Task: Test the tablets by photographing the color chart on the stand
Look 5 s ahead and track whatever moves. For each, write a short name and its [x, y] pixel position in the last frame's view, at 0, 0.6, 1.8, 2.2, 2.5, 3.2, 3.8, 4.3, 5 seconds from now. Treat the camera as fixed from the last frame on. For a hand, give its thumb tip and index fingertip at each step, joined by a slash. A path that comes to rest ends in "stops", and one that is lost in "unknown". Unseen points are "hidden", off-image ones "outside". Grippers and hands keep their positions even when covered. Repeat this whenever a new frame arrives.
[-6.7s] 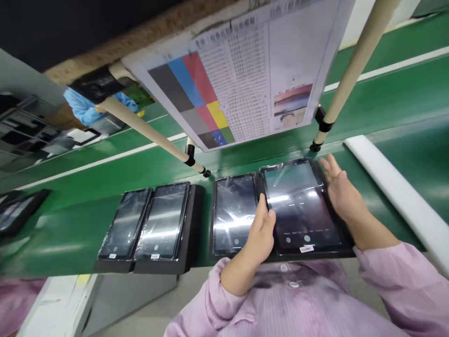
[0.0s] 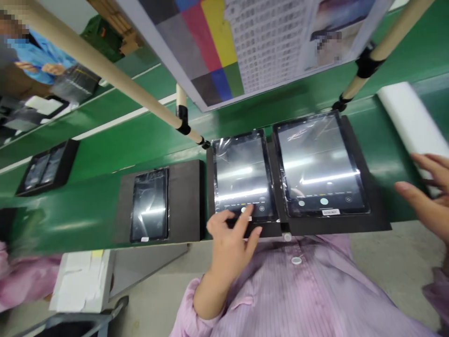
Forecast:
black tablet in plastic film: [243, 178] [235, 174] [258, 172] [277, 166] [294, 170] [293, 166] [306, 184] [304, 173] [291, 166]
left hand: [252, 225]/[249, 205] [222, 211]/[201, 188] [185, 301]/[190, 231] [259, 279]/[189, 226] [280, 240]/[166, 263] [287, 241]/[173, 264] [297, 275]/[172, 309] [299, 285]/[168, 299] [303, 278]/[177, 288]
right hand: [391, 184]/[404, 155] [356, 191]/[367, 154] [443, 264]/[401, 139] [441, 253]/[361, 167] unknown

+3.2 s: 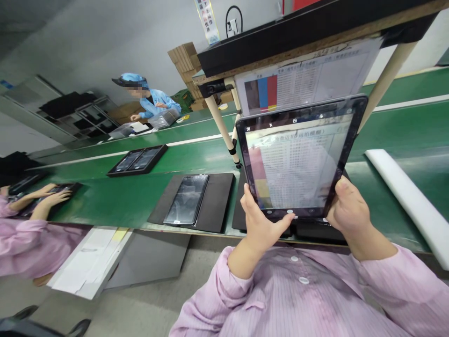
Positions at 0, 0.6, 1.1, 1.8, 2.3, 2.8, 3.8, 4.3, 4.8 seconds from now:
black tablet in plastic film: [296, 161] [300, 165] [298, 161] [296, 159] [296, 159] [296, 159] [246, 233] [255, 219] [281, 190]
left hand: [292, 211]/[244, 185] [296, 225]/[243, 197] [297, 231]/[239, 198] [300, 232]/[241, 198] [298, 229]/[241, 197] [300, 232]/[242, 199] unknown
right hand: [338, 177]/[321, 171] [346, 193]/[323, 187] [346, 197]/[323, 193] [349, 197]/[326, 185] [349, 197]/[323, 185] [349, 197]/[324, 185] [248, 289]/[244, 225] [245, 264]/[238, 222] [295, 195]/[301, 152]

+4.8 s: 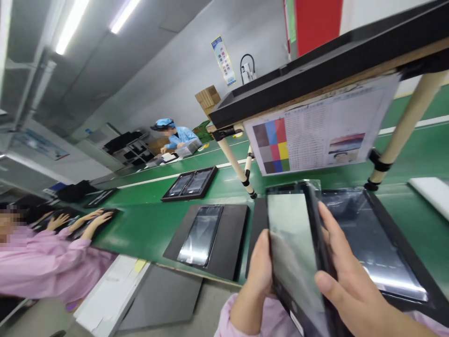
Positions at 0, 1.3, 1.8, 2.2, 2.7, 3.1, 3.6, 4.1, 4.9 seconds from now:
black tablet in plastic film: [298, 257] [288, 230] stops
black tablet in plastic film: [372, 243] [372, 243] [391, 246] [368, 202] [315, 213] [320, 210] [312, 218] [332, 241] [361, 240]
right hand: [317, 273]/[319, 210] [408, 227]/[402, 211] outside/[423, 202] outside/[420, 196] [388, 242]/[336, 246] [391, 240]/[345, 236] [387, 237]/[333, 233] [410, 234]/[402, 170] [368, 242]/[350, 235]

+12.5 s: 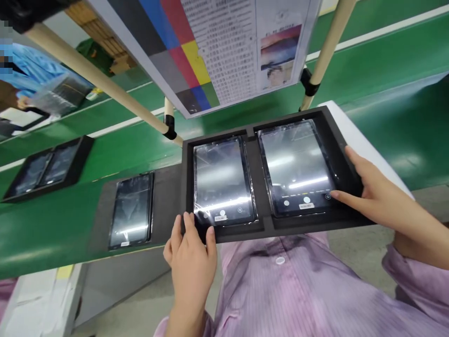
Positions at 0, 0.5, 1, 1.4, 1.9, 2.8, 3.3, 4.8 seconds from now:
black tablet in plastic film: [222, 183] [227, 183] [219, 184] [241, 135] [246, 138] [235, 156] [244, 183] [218, 190]
black foam tray: [267, 175] [270, 177] [273, 192] stops
left hand: [208, 227]/[191, 209] [205, 218]/[193, 204] [174, 220]/[187, 195] [156, 224]/[168, 189] [243, 207]/[150, 204] [174, 224]/[173, 186] [188, 230]/[181, 201] [162, 210]/[173, 189]
right hand: [329, 185]/[340, 148] [333, 176]/[348, 147] [273, 197]/[272, 158] [289, 167]/[263, 136] [293, 166]/[257, 162] [306, 170]/[254, 144] [318, 189]/[313, 74] [325, 177]/[327, 171]

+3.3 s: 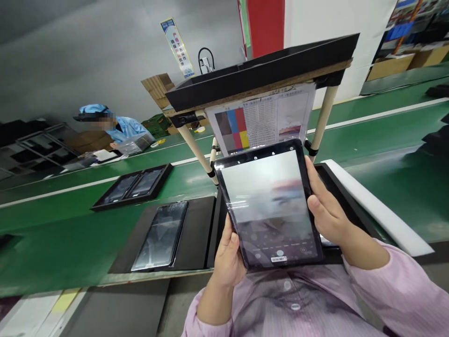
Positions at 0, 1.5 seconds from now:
black tablet in plastic film: [270, 206] [247, 215]
left hand: [234, 232]/[229, 214] [218, 218]/[218, 209]
right hand: [310, 195]/[303, 155] [331, 212]/[333, 209]

